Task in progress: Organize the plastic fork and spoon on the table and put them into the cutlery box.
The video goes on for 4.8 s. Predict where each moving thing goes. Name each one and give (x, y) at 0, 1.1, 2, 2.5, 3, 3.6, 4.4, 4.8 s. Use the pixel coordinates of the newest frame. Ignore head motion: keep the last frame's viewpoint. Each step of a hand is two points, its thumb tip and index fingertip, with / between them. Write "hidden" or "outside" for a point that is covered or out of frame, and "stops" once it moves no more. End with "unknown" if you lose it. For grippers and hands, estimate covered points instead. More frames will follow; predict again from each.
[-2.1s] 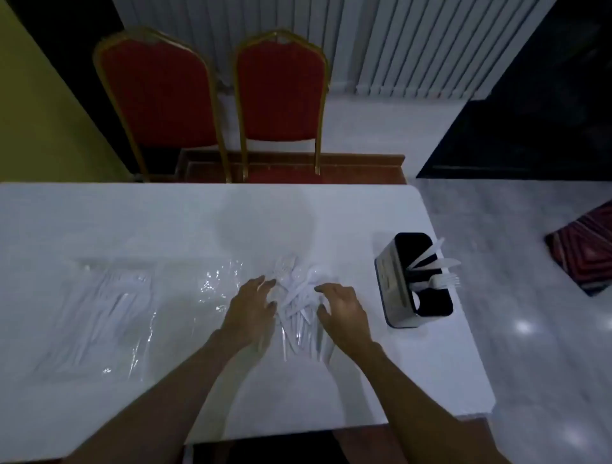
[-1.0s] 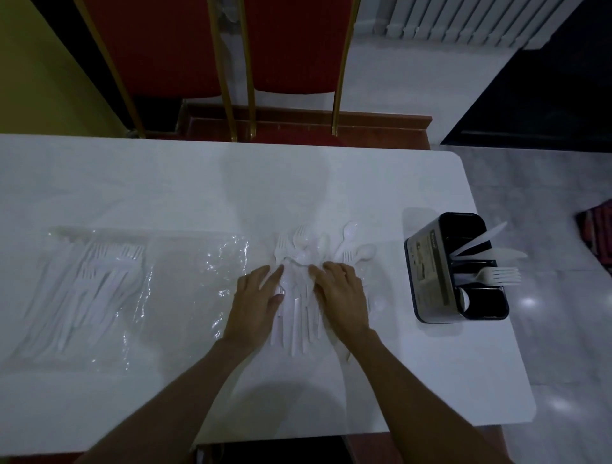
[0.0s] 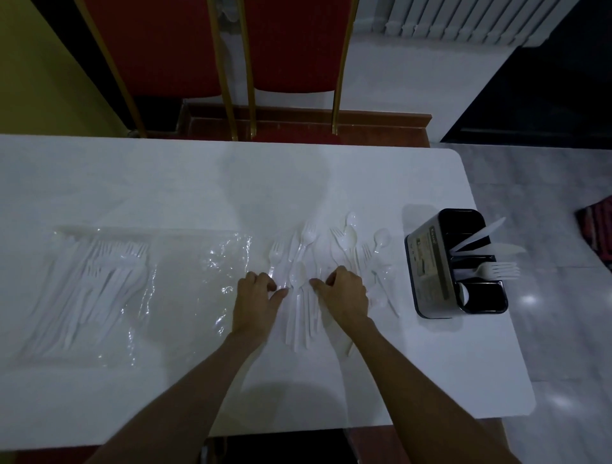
small bunch of white plastic knives: (292, 282) (292, 282) (285, 279) (255, 279) (268, 284) (278, 256) (472, 197) (476, 211)
bunch of white plastic knives: hidden (334, 275) (339, 280) (333, 280) (331, 281) (346, 263) (505, 205) (481, 214)
left hand: (285, 290)/(275, 291) (279, 291)/(272, 292) (283, 285)/(275, 285) (267, 300)/(259, 298) (274, 310)/(264, 302) (284, 279)/(274, 282) (480, 218)/(466, 216) (470, 230)/(461, 234)
right hand: (314, 278)/(329, 288) (317, 289)/(328, 280) (330, 287)/(339, 286) (322, 294)/(334, 294) (325, 292)/(332, 286) (332, 280)/(339, 276) (496, 217)/(505, 217) (473, 233)/(485, 232)

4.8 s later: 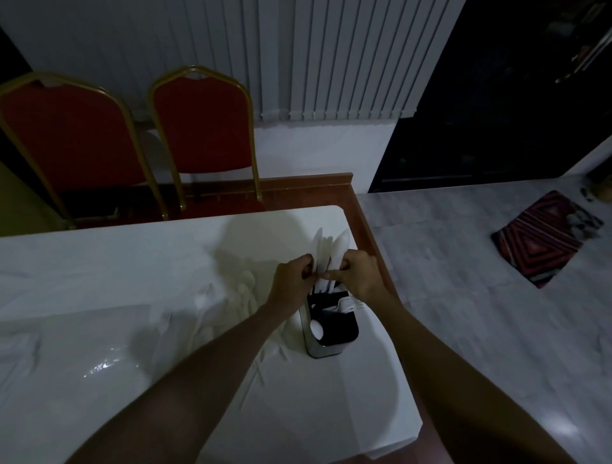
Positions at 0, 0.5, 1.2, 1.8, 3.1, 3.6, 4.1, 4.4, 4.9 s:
small bunch of white plastic knives: (318, 258) (313, 276) stops
bunch of white plastic knives: (335, 258) (327, 277) stops
white plastic knife: hidden hidden hidden hidden (249, 335) (244, 337) (242, 332) (243, 332) (252, 310)
left hand: (318, 274)/(308, 278) (304, 291)/(311, 276) (232, 340)/(232, 334) (212, 359)/(206, 364) (187, 338)/(184, 342) (173, 366)/(166, 375) (170, 338)/(162, 336) (191, 356)/(181, 363) (176, 343)/(173, 343)
right hand: (322, 276)/(334, 273) (322, 288)/(328, 261) (268, 325)/(265, 326) (261, 338)/(261, 337) (244, 348)/(256, 346) (241, 350)/(247, 356) (236, 347)/(245, 339) (237, 345)/(246, 339) (238, 329)/(247, 321)

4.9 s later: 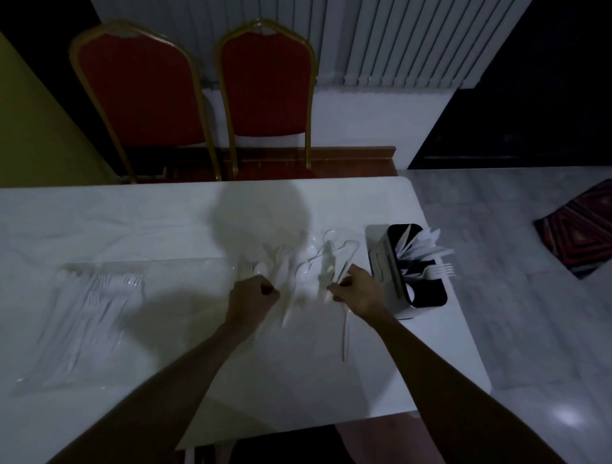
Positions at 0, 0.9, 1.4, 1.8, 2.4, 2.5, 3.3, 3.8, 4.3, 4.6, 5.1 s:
white plastic knife: (279, 275) (402, 228) (408, 240) (401, 246) hidden hidden hidden hidden hidden hidden hidden
white plastic knife: (341, 270) (445, 225) (437, 231) (432, 235) hidden hidden hidden hidden hidden hidden hidden
left hand: (275, 292)/(272, 293) (413, 232)/(406, 233) (415, 245)/(415, 236) (407, 245)/(414, 235) (355, 243)/(364, 234) (334, 249)/(342, 240) (284, 305)/(279, 308) (283, 293)/(275, 297) (282, 301)/(276, 303) (263, 292)/(260, 293) (252, 290)/(248, 301)
right hand: (329, 286)/(335, 279) (436, 234)/(442, 232) (423, 255)/(426, 240) (424, 235)/(433, 239) (428, 218)/(426, 213) (397, 230)/(393, 226) (333, 309)/(342, 304) (322, 241)/(336, 257) (324, 269)/(329, 274) (315, 273)/(320, 279) (313, 270)/(323, 267)

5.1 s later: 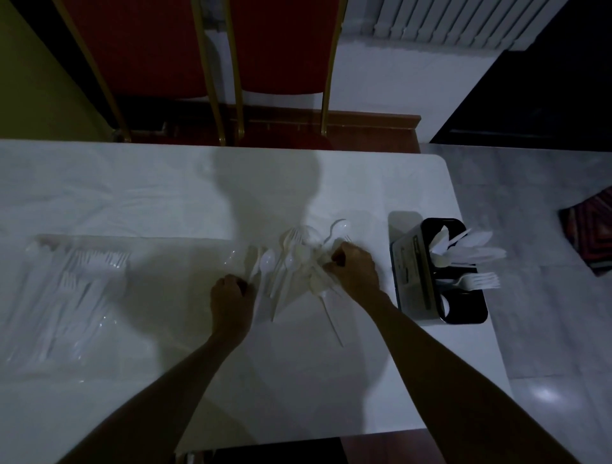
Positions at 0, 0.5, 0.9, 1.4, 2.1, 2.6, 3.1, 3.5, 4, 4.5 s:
bunch of white plastic forks: (252, 268) (266, 249) (280, 256) (283, 253) (272, 253) (284, 232) (411, 219) (423, 216) (459, 251) (466, 279)
small bunch of white plastic forks: (330, 251) (363, 249) (317, 242) (321, 243) (334, 223) (372, 221) (542, 246) (494, 258) (489, 277) (479, 281)
left hand: (253, 281)/(248, 293) (262, 265)/(261, 266) (280, 270)/(269, 270) (283, 263)/(274, 270) (273, 279)/(259, 273) (293, 260)/(287, 258) (427, 248)/(405, 249) (437, 247)/(414, 248) (471, 273)/(450, 280) (459, 297)/(462, 279)
right hand: (325, 262)/(336, 260) (357, 253)/(378, 246) (314, 254)/(319, 247) (321, 252)/(329, 243) (333, 232)/(340, 235) (354, 239)/(356, 237) (513, 252)/(516, 253) (476, 267)/(491, 276) (471, 285)/(485, 264) (485, 301)/(484, 253)

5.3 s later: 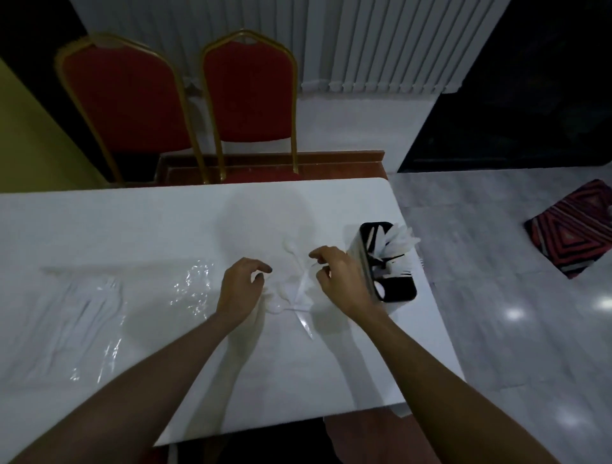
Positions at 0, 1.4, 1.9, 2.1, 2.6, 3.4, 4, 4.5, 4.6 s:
white plastic spoons: (265, 292) (256, 278) (256, 275) (258, 273) (293, 238) (393, 273) (389, 279) (386, 276) (385, 276)
bunch of white plastic spoons: (298, 292) (313, 259) (295, 248) (296, 255) (333, 240) (433, 261) (417, 277) (410, 285) (402, 289)
left hand: (256, 278)/(270, 271) (255, 295)/(255, 294) (256, 289)/(255, 289) (257, 288)/(257, 287) (292, 254)/(294, 251) (391, 280)/(383, 283) (390, 285)/(388, 286) (384, 274)/(390, 264) (368, 269)/(376, 254)
right hand: (327, 271)/(313, 256) (301, 266)/(319, 267) (300, 263)/(305, 255) (297, 268)/(303, 264) (321, 249)/(333, 263) (419, 267)/(422, 269) (408, 289)/(413, 286) (409, 288)/(425, 265) (413, 271)/(425, 253)

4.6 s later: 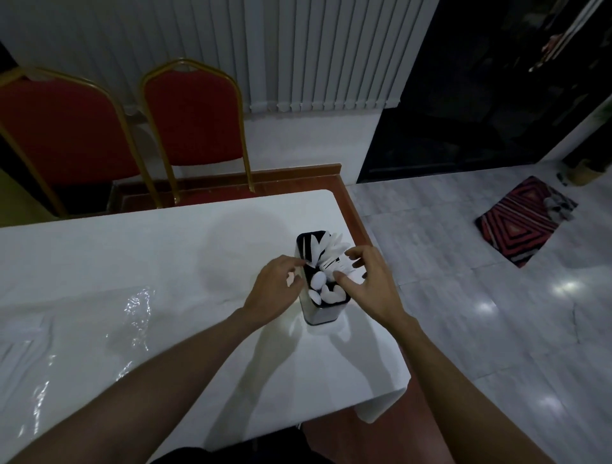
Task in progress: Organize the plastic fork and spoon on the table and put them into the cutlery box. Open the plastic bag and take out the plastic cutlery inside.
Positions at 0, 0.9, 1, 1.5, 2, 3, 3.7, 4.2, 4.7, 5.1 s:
clear plastic bag of cutlery: (72, 359) (72, 359) (72, 359) (47, 366) (43, 362) (55, 354) (67, 354) (108, 351) (119, 340) (121, 339)
left hand: (298, 277)/(305, 262) (136, 364)/(118, 364) (143, 370)/(124, 360) (109, 362)/(108, 368) (100, 329)/(106, 331) (67, 298)/(49, 316) (83, 287)/(76, 308) outside (5, 321)/(5, 333) (37, 318)/(63, 319)
right hand: (336, 274)/(346, 256) (153, 353)/(159, 347) (150, 352)/(156, 346) (129, 342)/(129, 345) (119, 329)/(113, 327) (101, 301)/(113, 274) (120, 337)/(123, 328) (98, 346)/(99, 343) (108, 341)/(112, 341) (108, 324)/(107, 333)

